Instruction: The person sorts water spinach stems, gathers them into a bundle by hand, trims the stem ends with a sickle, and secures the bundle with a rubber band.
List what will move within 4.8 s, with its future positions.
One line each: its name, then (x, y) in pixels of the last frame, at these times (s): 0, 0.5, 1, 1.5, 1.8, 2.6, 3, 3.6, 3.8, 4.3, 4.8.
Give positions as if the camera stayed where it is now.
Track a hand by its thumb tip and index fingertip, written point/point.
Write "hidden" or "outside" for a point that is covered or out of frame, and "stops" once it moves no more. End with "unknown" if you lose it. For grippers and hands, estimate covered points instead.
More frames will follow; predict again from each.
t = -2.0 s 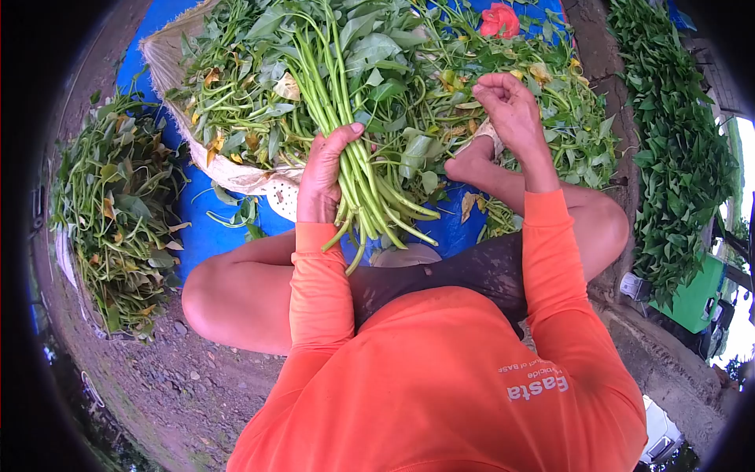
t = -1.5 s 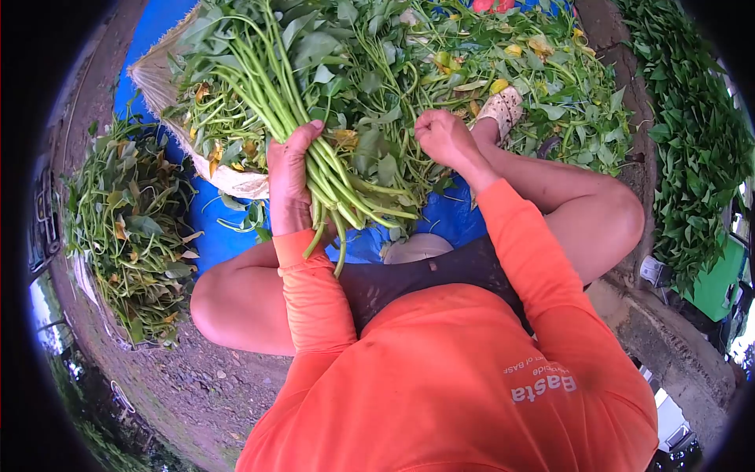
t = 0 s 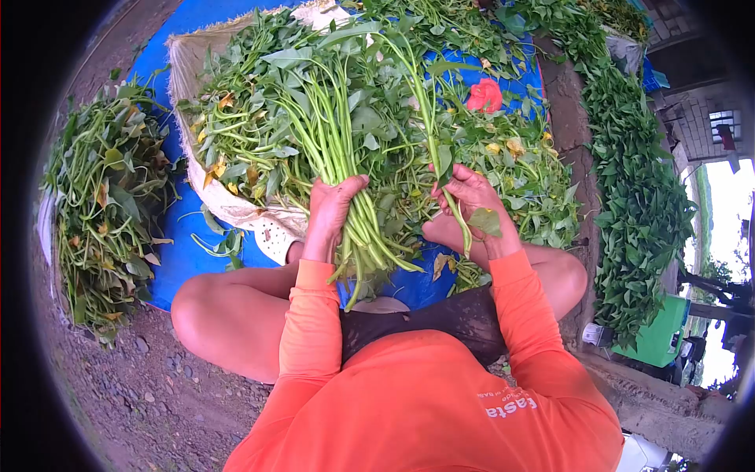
bundle of water spinach: (330, 147) (347, 178) (353, 172) (335, 159) (326, 154) (305, 145) (307, 139) (332, 156) (337, 153) (329, 158) (310, 152)
water spinach stem: (429, 127) (374, 192) hidden hidden hidden hidden hidden hidden hidden hidden hidden
water spinach leaf with stalk: hidden hidden hidden hidden hidden hidden hidden (391, 204) (396, 207) (407, 215) (433, 209)
left hand: (366, 179)/(358, 172) (369, 202)/(376, 204) (375, 193)/(375, 192) (362, 179)/(356, 175) (358, 173)/(349, 167) (320, 157)/(327, 157) (321, 162)/(328, 161) (325, 172)/(353, 161) (342, 172)/(356, 176) (339, 172)/(348, 166) (305, 162)/(326, 156)
right hand: (446, 178)/(436, 169) (385, 217)/(382, 219) (406, 194)/(401, 182) (431, 229)/(430, 218) (411, 235)/(407, 239) (426, 246)/(425, 223) (401, 286)/(406, 287) (465, 205)/(460, 195) (404, 232)/(401, 220) (399, 288)/(406, 287) (469, 239)/(463, 237)

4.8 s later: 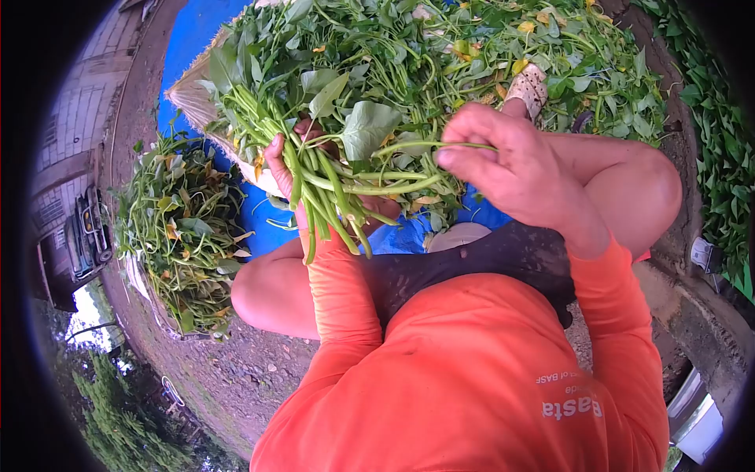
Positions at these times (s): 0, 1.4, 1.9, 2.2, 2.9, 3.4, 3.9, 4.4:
bundle of water spinach: (274, 127) (232, 144) (227, 161) (227, 155) (263, 130) (290, 133) (322, 126) (346, 129)
water spinach stem: hidden hidden hidden (401, 74) (417, 30) (429, 49) (387, 26) (380, 125)
left hand: (272, 139)/(294, 121) (251, 138)/(262, 138) (243, 153)/(253, 152) (245, 147)/(251, 147) (287, 127)/(291, 125) (320, 139)/(320, 133) (352, 138)/(353, 131) (373, 140)/(380, 139)
right hand: (443, 152)/(444, 151) (409, 84)/(419, 54) (443, 68)/(450, 56) (404, 76)/(407, 75) (406, 17)/(405, 18) (450, 59)/(448, 60) (410, 36)/(416, 34) (392, 137)/(396, 138)

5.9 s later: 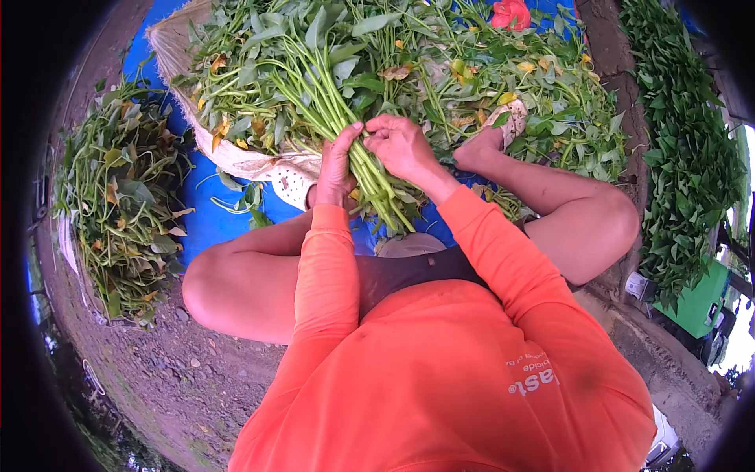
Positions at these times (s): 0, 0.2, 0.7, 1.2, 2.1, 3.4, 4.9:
bundle of water spinach: (328, 109) (328, 110) (303, 79) (282, 81) (212, 124) (244, 95) outside
water spinach stem: hidden hidden (430, 82) (477, 29) (400, 5) (281, 83) hidden
left hand: (357, 126)/(359, 121) (359, 131)/(360, 129) (342, 98)/(333, 96) (316, 91)/(310, 88) (245, 124)/(247, 121) (292, 111)/(284, 95) outside
right hand: (366, 138)/(366, 130) (360, 150)/(359, 141) (428, 94)/(436, 88) (483, 42)/(486, 43) (413, 7)/(418, 20) (333, 123)/(327, 103) (517, 264)/(520, 257)

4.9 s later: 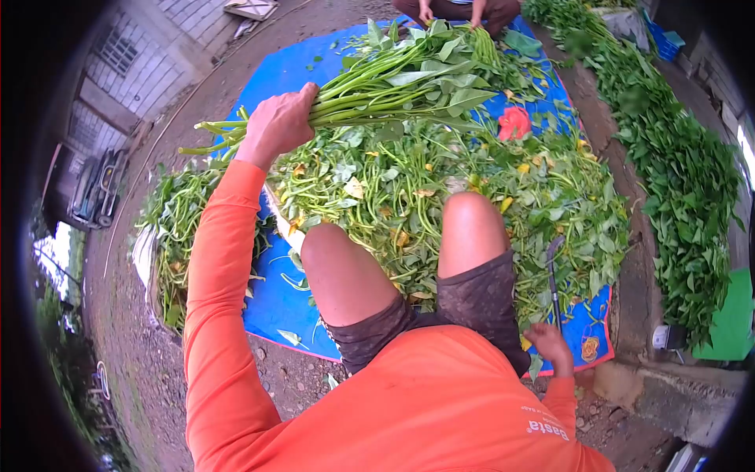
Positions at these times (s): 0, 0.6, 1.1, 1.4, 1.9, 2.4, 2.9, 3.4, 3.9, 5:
bundle of water spinach: (360, 97) (469, 223) (439, 251) (420, 258) (429, 263) (430, 264) (423, 268) (423, 267) (422, 265) (470, 279)
left hand: (306, 120)/(310, 97) (420, 214)/(429, 201) (418, 291)/(426, 247) (375, 252)/(364, 244) (398, 249)/(390, 240) (410, 282)/(411, 261) (408, 283)/(405, 265) (405, 285)/(399, 270) (403, 275)/(399, 261) (452, 261)/(451, 266)
right hand: (526, 334)/(531, 330) (430, 193)/(456, 202) (430, 251)/(436, 235) (439, 285)/(436, 260) (440, 289)/(438, 265) (448, 274)/(442, 261) (405, 246)/(404, 246) (394, 254)/(394, 251) (416, 165)/(412, 155) (449, 252)/(450, 247)

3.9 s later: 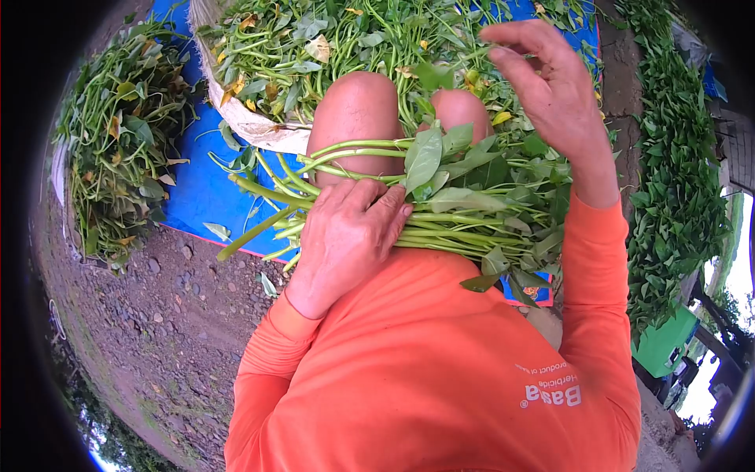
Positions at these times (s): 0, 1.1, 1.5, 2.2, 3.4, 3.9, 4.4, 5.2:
bundle of water spinach: (431, 206) (476, 227) (471, 221) (455, 224) (446, 172) (447, 182) (446, 186) (439, 197)
left hand: (399, 214)/(397, 192) (466, 204)/(450, 198) (461, 197)/(416, 200) (449, 215)/(441, 224) (446, 141)/(446, 120) (441, 154)/(454, 140) (435, 156)/(459, 129) (435, 165)/(454, 126)
right hand: (481, 63)/(474, 43) (463, 188)/(464, 179) (473, 249)/(476, 212) (464, 261)/(465, 225) (449, 212)/(447, 174) (451, 232)/(444, 199) (460, 240)/(461, 211) (432, 104)/(439, 60)

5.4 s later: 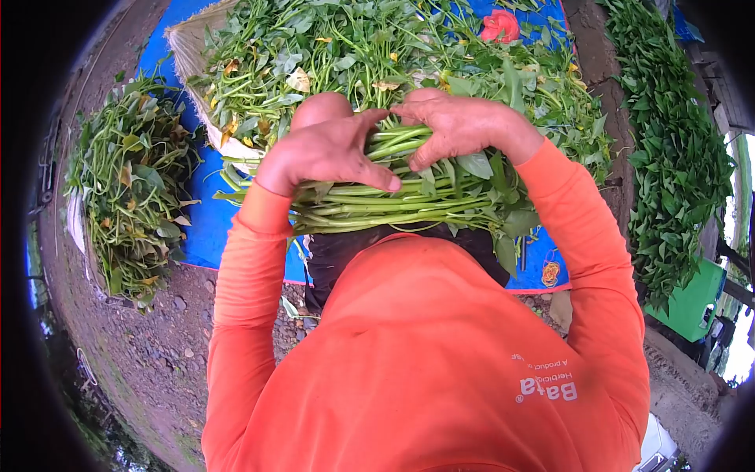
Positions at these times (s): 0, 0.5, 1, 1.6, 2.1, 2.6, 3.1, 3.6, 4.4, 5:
bundle of water spinach: (407, 183) (427, 182) (442, 195) (444, 198) (431, 189) (460, 188) (461, 192) (461, 182) (468, 162) (305, 227)
left hand: (388, 186)/(382, 112) (397, 175)/(396, 130) (410, 223)/(410, 170) (398, 226)/(413, 182) (327, 250)/(321, 243) (330, 256)/(314, 222) (338, 239)/(342, 188) (324, 173)/(335, 142) (451, 212)/(428, 154) (384, 238)/(377, 143)
right hand: (415, 165)/(403, 113) (473, 169)/(445, 134) (511, 180)/(504, 149) (546, 179)/(545, 149) (365, 245)/(363, 190) (384, 245)/(371, 199) (388, 249)/(368, 196) (382, 213)/(378, 163) (414, 170)/(421, 95) (379, 285)/(361, 175)

